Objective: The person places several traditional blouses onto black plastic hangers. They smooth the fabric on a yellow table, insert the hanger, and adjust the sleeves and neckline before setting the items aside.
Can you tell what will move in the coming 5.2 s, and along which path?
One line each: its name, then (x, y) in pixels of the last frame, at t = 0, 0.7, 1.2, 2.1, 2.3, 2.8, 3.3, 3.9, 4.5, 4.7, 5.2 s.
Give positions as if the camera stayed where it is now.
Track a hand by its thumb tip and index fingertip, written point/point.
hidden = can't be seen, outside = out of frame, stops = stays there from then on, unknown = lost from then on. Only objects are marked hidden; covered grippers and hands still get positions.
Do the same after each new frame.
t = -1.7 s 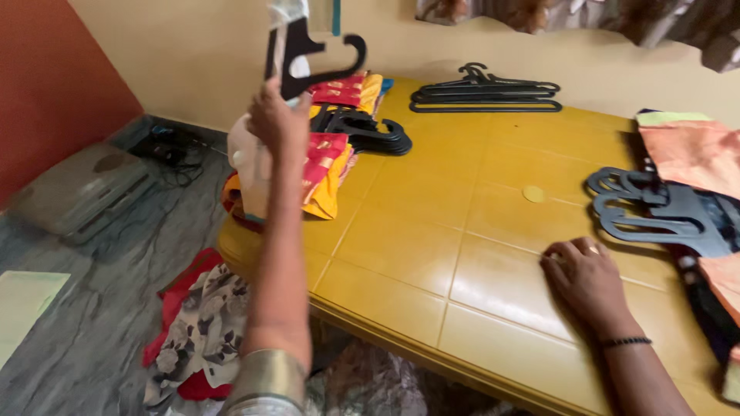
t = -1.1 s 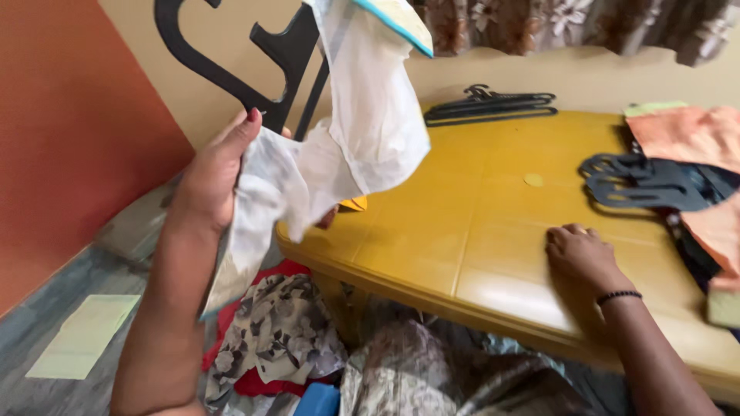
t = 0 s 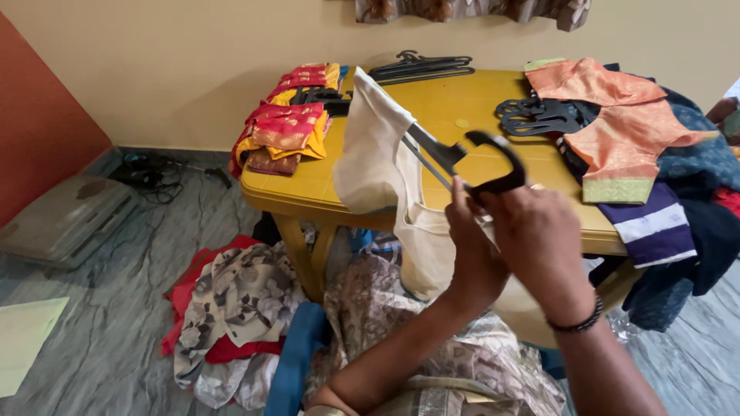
white blouse with gold and teal trim: (399, 202) (466, 306) (454, 283) (439, 307) (438, 309) (430, 317) (397, 314) (465, 243) (451, 267) (452, 227) (453, 189)
black plastic hanger: (457, 168) (464, 241) (428, 220) (428, 266) (440, 267) (375, 261) (362, 282) (537, 194) (508, 174) (477, 138) (453, 145)
left hand: (522, 225)/(460, 179) (391, 258)/(388, 237) (347, 239)/(334, 226) (350, 269)/(339, 249) (360, 273)/(350, 254) (373, 283)/(373, 265) (309, 293)/(307, 267) (333, 242)/(321, 216) (288, 189)/(280, 174) (316, 149)/(312, 144) (429, 226)/(425, 182)
right hand: (489, 200)/(491, 200) (510, 216)/(521, 209) (528, 195)/(532, 173) (489, 251)/(494, 243) (494, 253)/(501, 242) (474, 296)/(490, 244) (454, 277)/(465, 263) (596, 203)/(618, 212) (570, 169)/(588, 164) (510, 122)/(528, 122) (526, 162)/(532, 152)

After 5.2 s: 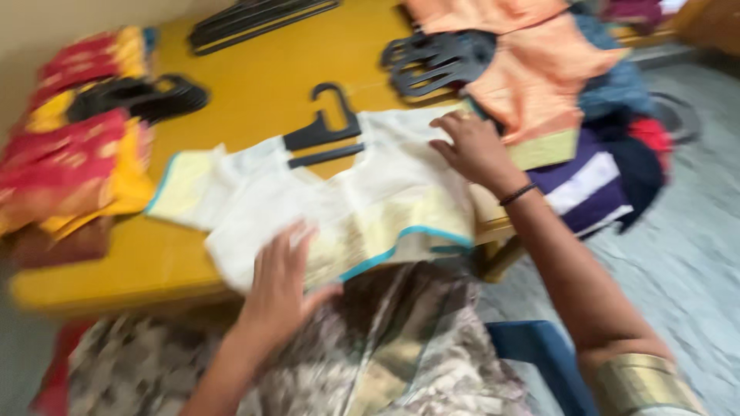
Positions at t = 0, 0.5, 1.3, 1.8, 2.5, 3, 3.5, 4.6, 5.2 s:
white blouse with gold and teal trim: (347, 214) (351, 226) (345, 229) (345, 228) (329, 219) (412, 242) (471, 331) outside outside
black plastic hanger: (326, 133) (326, 133) (326, 133) (329, 150) (312, 113) (528, 65) (643, 209) outside outside
left hand: (330, 287)/(303, 232) (313, 326)/(309, 297) (240, 228)/(214, 204) (228, 232)/(184, 213) (148, 241)/(103, 232) (193, 278)/(167, 262) (141, 328)/(109, 295) outside outside
right hand: (430, 143)/(433, 125) (471, 143)/(478, 142) (403, 177)/(413, 163) (345, 132)/(364, 129) (351, 65)/(351, 59) outside outside (563, 318)/(565, 307) (613, 237)/(611, 228)

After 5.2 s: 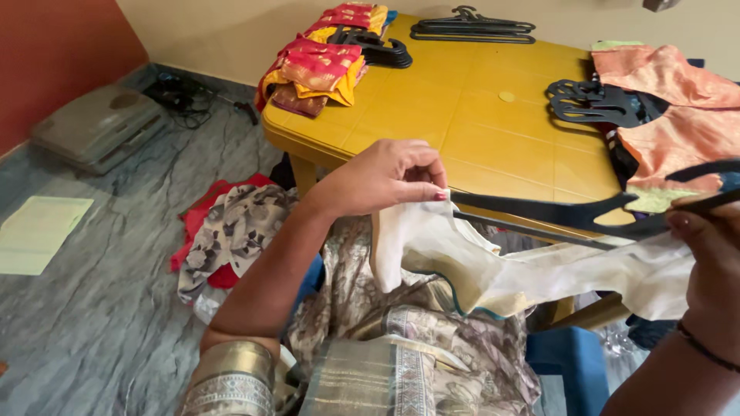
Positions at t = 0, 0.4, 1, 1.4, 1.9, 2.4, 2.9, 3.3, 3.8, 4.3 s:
white blouse with gold and teal trim: (509, 275) (524, 278) (490, 267) (508, 263) (506, 264) (525, 250) (548, 262) (514, 260) (501, 269) (485, 274)
black plastic hanger: (595, 222) (602, 222) (553, 230) (566, 231) (568, 234) (609, 232) (620, 245) (584, 247) (552, 252) (535, 244)
left hand: (439, 197)/(438, 186) (452, 193)/(445, 186) (544, 192)/(535, 185) (551, 174)/(537, 162) (562, 199)/(543, 185) (451, 149)/(438, 109) (402, 163)/(398, 161) (373, 142)/(370, 142) (439, 211)/(427, 185) (457, 217)/(449, 213)
right hand: (678, 226)/(680, 218) (684, 220)/(679, 221) (591, 221)/(598, 212) (606, 216)/(613, 210) (588, 218)/(594, 212) (647, 216)/(661, 200) (661, 225)/(664, 211) (618, 229)/(623, 223) (568, 238)/(572, 225) (537, 245)/(544, 235)

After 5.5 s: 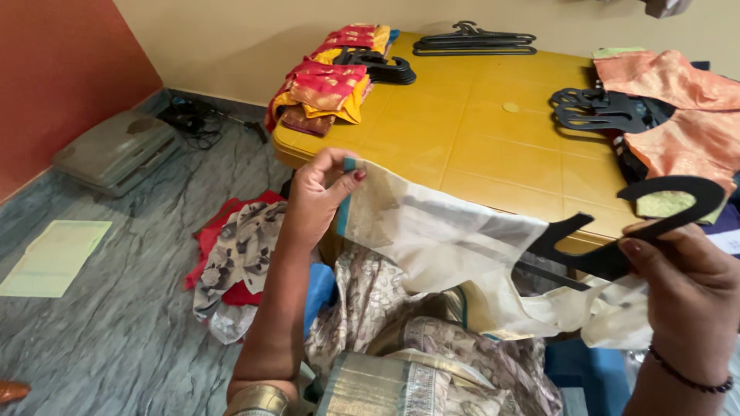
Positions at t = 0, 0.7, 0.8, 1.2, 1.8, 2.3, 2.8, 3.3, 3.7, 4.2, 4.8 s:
white blouse with gold and teal trim: (503, 283) (484, 293) (485, 299) (486, 294) (494, 291) (464, 258) (449, 252) (444, 257) (443, 265) (458, 289) (470, 300)
black plastic hanger: (572, 257) (498, 249) (496, 251) (500, 251) (514, 254) (418, 202) (403, 195) (406, 196) (394, 204) (431, 234) (474, 252)
left hand: (363, 176)/(353, 163) (443, 252)/(438, 237) (437, 249)/(431, 233) (443, 248)/(434, 234) (456, 259)/(452, 243) (379, 206)/(366, 196) (369, 202)/(353, 193) (372, 201)/(355, 194) (359, 205)/(344, 190) (380, 222)/(373, 203) (417, 238)/(407, 222)
right hand: (627, 243)/(632, 234) (591, 257)/(599, 241) (602, 260)/(610, 246) (543, 261)/(575, 263) (564, 254)/(569, 250) outside outside outside outside (721, 246)/outside (561, 278)/(572, 258)

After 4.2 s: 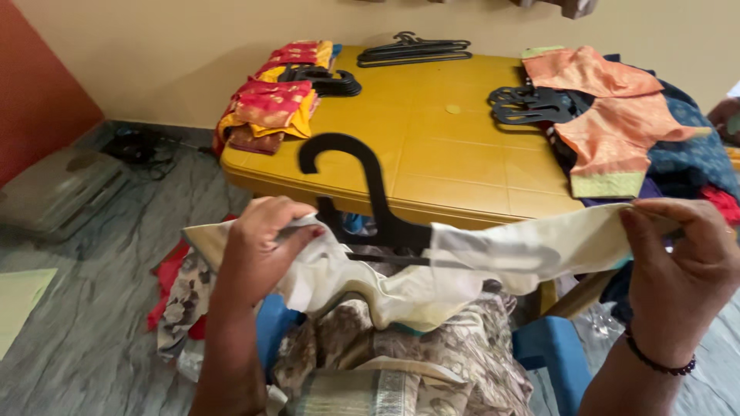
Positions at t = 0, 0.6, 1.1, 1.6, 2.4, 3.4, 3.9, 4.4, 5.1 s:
white blouse with gold and teal trim: (399, 287) (411, 295) (408, 300) (420, 290) (448, 256) (419, 170) (417, 175) (411, 188) (412, 163)
black plastic hanger: (368, 237) (399, 249) (426, 268) (431, 261) (548, 201) (414, 121) stops
left hand: (319, 231)/(309, 213) (356, 242)/(344, 228) (383, 257)/(373, 244) (383, 253)/(373, 242) (333, 197)/(295, 145) (387, 234)/(389, 200) (362, 193)/(363, 178) (377, 149)/(375, 133) (360, 138)/(348, 110)
right hand: (620, 214)/(635, 213) (491, 262)/(496, 243) (475, 257)/(475, 249) (477, 271)/(482, 254) (576, 238)/(591, 230) (461, 214)/(473, 178) (491, 197)/(491, 177) (429, 161)/(444, 140) (472, 171)/(480, 149)

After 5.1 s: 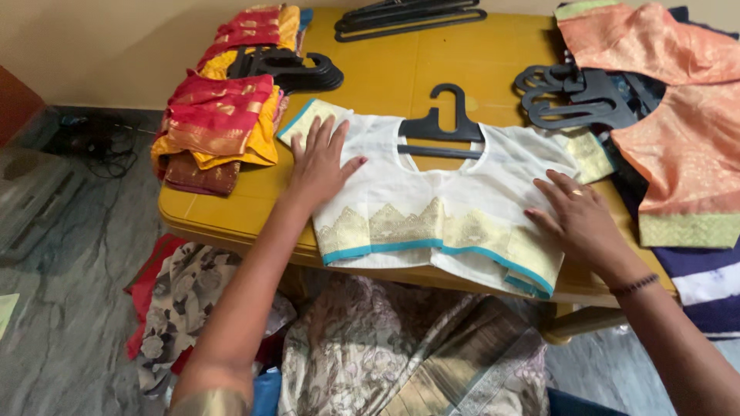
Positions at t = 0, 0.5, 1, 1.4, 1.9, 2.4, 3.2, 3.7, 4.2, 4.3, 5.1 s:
left hand: (367, 168)/(349, 126) (368, 255)/(372, 241) (344, 256)/(349, 244) (380, 206)/(379, 188) (329, 198)/(302, 170) (332, 128)/(311, 108) (345, 108)/(344, 106) (381, 168)/(380, 143) (368, 145)/(359, 125) (367, 148)/(357, 127) (353, 149)/(343, 140)
right hand: (526, 217)/(535, 181) (551, 287)/(544, 264) (565, 291)/(558, 277) (548, 235)/(535, 221) (502, 245)/(515, 205) (505, 178)/(519, 147) (542, 153)/(553, 148) (617, 153)/(621, 171) (591, 176)/(605, 184) (587, 175)/(608, 180) (593, 138)/(598, 143)

